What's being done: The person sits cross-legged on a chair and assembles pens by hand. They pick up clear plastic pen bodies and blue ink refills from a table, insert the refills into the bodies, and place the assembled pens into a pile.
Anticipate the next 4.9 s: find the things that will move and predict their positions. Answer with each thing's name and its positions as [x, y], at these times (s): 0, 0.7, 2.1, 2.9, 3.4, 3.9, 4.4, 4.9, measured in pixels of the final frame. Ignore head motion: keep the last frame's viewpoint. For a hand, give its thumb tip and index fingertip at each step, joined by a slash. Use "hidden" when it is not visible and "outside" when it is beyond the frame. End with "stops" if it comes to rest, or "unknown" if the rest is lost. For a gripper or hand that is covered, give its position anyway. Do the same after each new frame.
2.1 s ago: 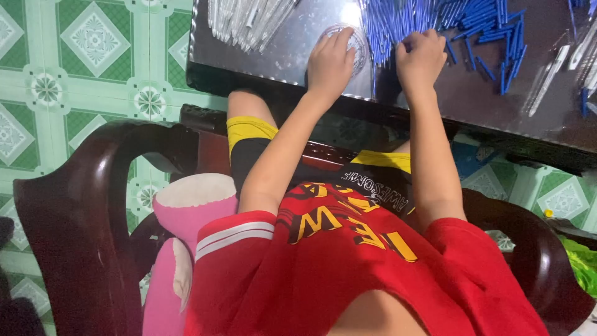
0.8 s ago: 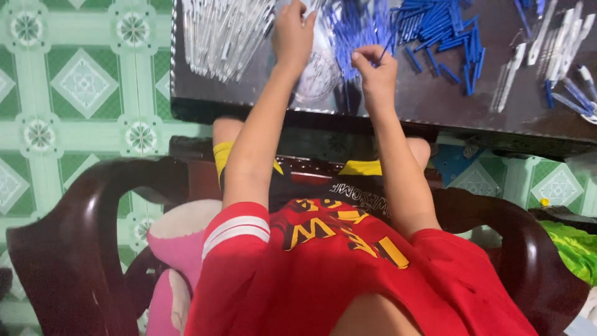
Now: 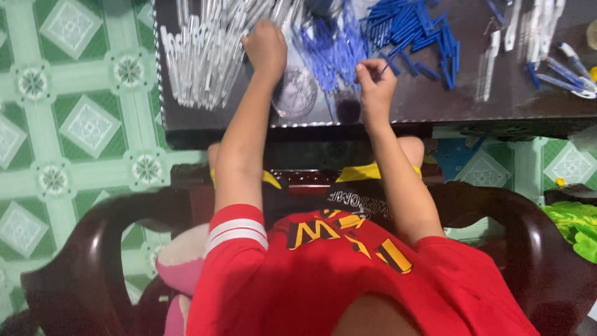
clear pen body with white clip: hidden [312, 85] [307, 65] [307, 72] stops
thin blue ink refill: [384, 66] [374, 52] [381, 56] [377, 60] [384, 58] [380, 59] [385, 57] [388, 59]
left hand: [278, 26]/[273, 25] [292, 98]/[293, 95] [264, 88]/[265, 82] [262, 89]/[263, 84] [262, 87]/[263, 81] [260, 88]/[261, 83] stops
right hand: [359, 63]/[360, 65] [336, 40]/[336, 39] [364, 45]/[359, 47] [359, 52]/[354, 56] [361, 53]/[358, 55] stops

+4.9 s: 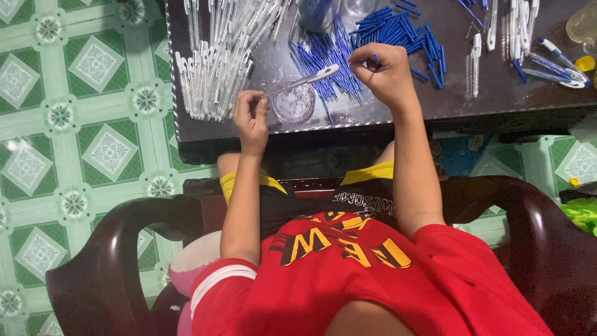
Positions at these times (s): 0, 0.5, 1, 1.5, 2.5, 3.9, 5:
clear pen body with white clip: [303, 80] [308, 83] [335, 94] [340, 126] [340, 133] [330, 125] [337, 127]
thin blue ink refill: [374, 62] [371, 64] [357, 97] [344, 127] [376, 97] [341, 105] [350, 114]
left hand: [263, 99]/[263, 96] [268, 100]/[269, 96] [316, 121]/[323, 112] [343, 129]/[352, 119] [339, 137]/[348, 125] [333, 126]/[339, 114] [336, 131]/[345, 118]
right hand: [352, 62]/[348, 64] [351, 69]/[348, 70] [357, 71]/[354, 70] [355, 123]/[353, 119] [354, 101]/[348, 105] [377, 76]/[382, 77] [370, 92]/[369, 91]

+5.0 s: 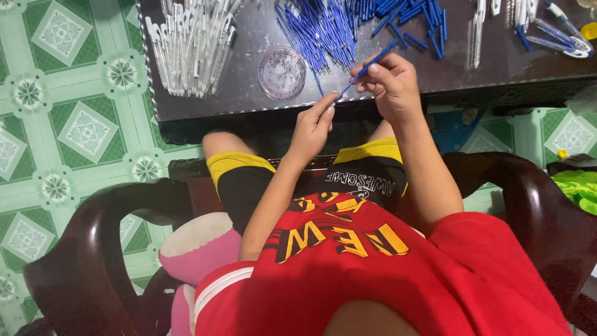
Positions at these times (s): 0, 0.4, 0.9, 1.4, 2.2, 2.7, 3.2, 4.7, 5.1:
clear pen body with white clip: [331, 105] hidden hidden hidden [341, 127] hidden hidden hidden hidden
short blue plastic tube: [376, 60] [381, 62] [381, 71] [381, 83] hidden hidden hidden hidden hidden
clear pen body with white clip: hidden hidden hidden hidden hidden hidden hidden [255, 81] [271, 84]
left hand: [330, 109]/[340, 95] [331, 112]/[340, 97] [322, 112]/[331, 95] [331, 119]/[341, 103] [337, 132]/[341, 122] [286, 93]/[286, 91] [226, 65]/[216, 58] [239, 95]/[241, 91] [253, 112]/[254, 106]
right hand: [368, 65]/[366, 64] [370, 69]/[368, 65] [391, 74]/[377, 65] [399, 81]/[377, 76] [333, 127]/[329, 91] unknown

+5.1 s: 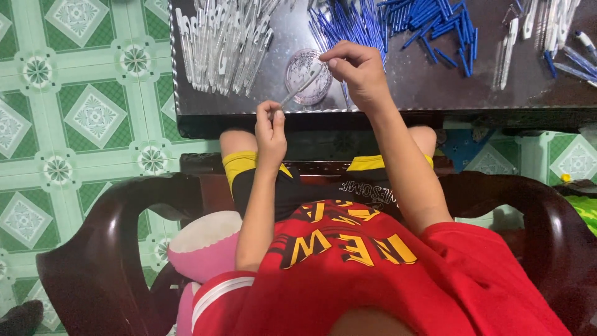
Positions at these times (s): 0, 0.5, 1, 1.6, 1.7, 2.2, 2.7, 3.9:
clear pen body with white clip: [300, 87] [306, 96] [310, 104] [335, 98] [333, 98] [315, 99] [291, 137] [329, 104]
left hand: [278, 112]/[279, 106] [277, 116]/[278, 110] [287, 126]/[292, 105] [334, 111]/[336, 83] [332, 111]/[333, 82] [319, 99]/[317, 82] [286, 118]/[285, 100] [330, 107]/[328, 93]
right hand: [327, 60]/[321, 58] [337, 66]/[328, 69] [330, 82]/[330, 75] [343, 81]/[338, 72] [343, 77]/[335, 75] [334, 69]/[326, 66] [340, 51]/[339, 49] [321, 85]/[317, 80]

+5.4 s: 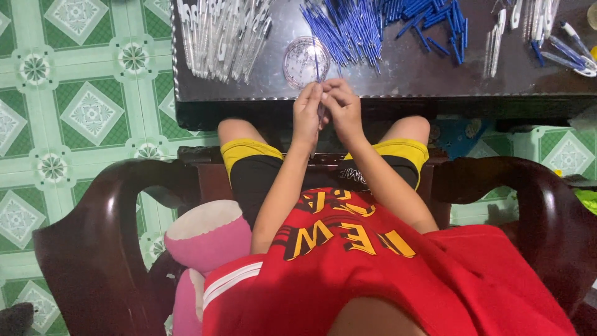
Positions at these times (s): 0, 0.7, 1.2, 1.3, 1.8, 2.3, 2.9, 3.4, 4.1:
clear pen body with white clip: [321, 110] hidden hidden hidden hidden [306, 119] [324, 131] [335, 120] [336, 123]
thin blue ink refill: [317, 63] [326, 71] [342, 74] [344, 74] [353, 78] [352, 82] [357, 84] [365, 88] [359, 94]
short blue plastic tube: hidden hidden [386, 55] [390, 56] [397, 44] [396, 47] [376, 56] [393, 57] [380, 71]
left hand: [318, 85]/[329, 87] [323, 90]/[324, 72] [333, 95]/[333, 103] [334, 95]/[333, 105] [338, 100]/[341, 108] [334, 102]/[336, 108] [333, 122]/[344, 101] [341, 114]/[355, 100] [353, 109]/[356, 83]
right hand: [320, 93]/[319, 101] [407, 29]/[410, 25] [385, 47]/[378, 40] [382, 62]/[379, 45] [397, 40]/[382, 43] [390, 45]/[378, 51] [374, 46]/[378, 52] [407, 39]/[426, 17] [371, 76]/[391, 50]

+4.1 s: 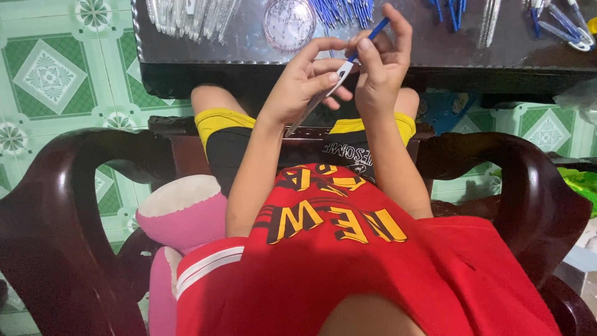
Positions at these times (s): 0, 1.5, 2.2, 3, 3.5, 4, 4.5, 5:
clear pen body with white clip: [323, 94] [368, 64] [365, 67] hidden hidden hidden hidden hidden
short blue plastic tube: [373, 35] [401, 38] [403, 41] hidden hidden hidden hidden hidden
clear pen body with white clip: hidden hidden hidden hidden hidden [255, 26] [266, 30] [286, 26]
left hand: [342, 78]/[346, 48] [341, 86]/[355, 70] [339, 89]/[346, 49] [246, 45]/[233, 33] [232, 32]/[227, 19] [265, 59]/[263, 45] [266, 46]/[275, 39] [281, 52]/[284, 36]
right hand: [363, 40]/[387, 10] [406, 43]/[407, 24] [395, 55]/[413, 24] unknown

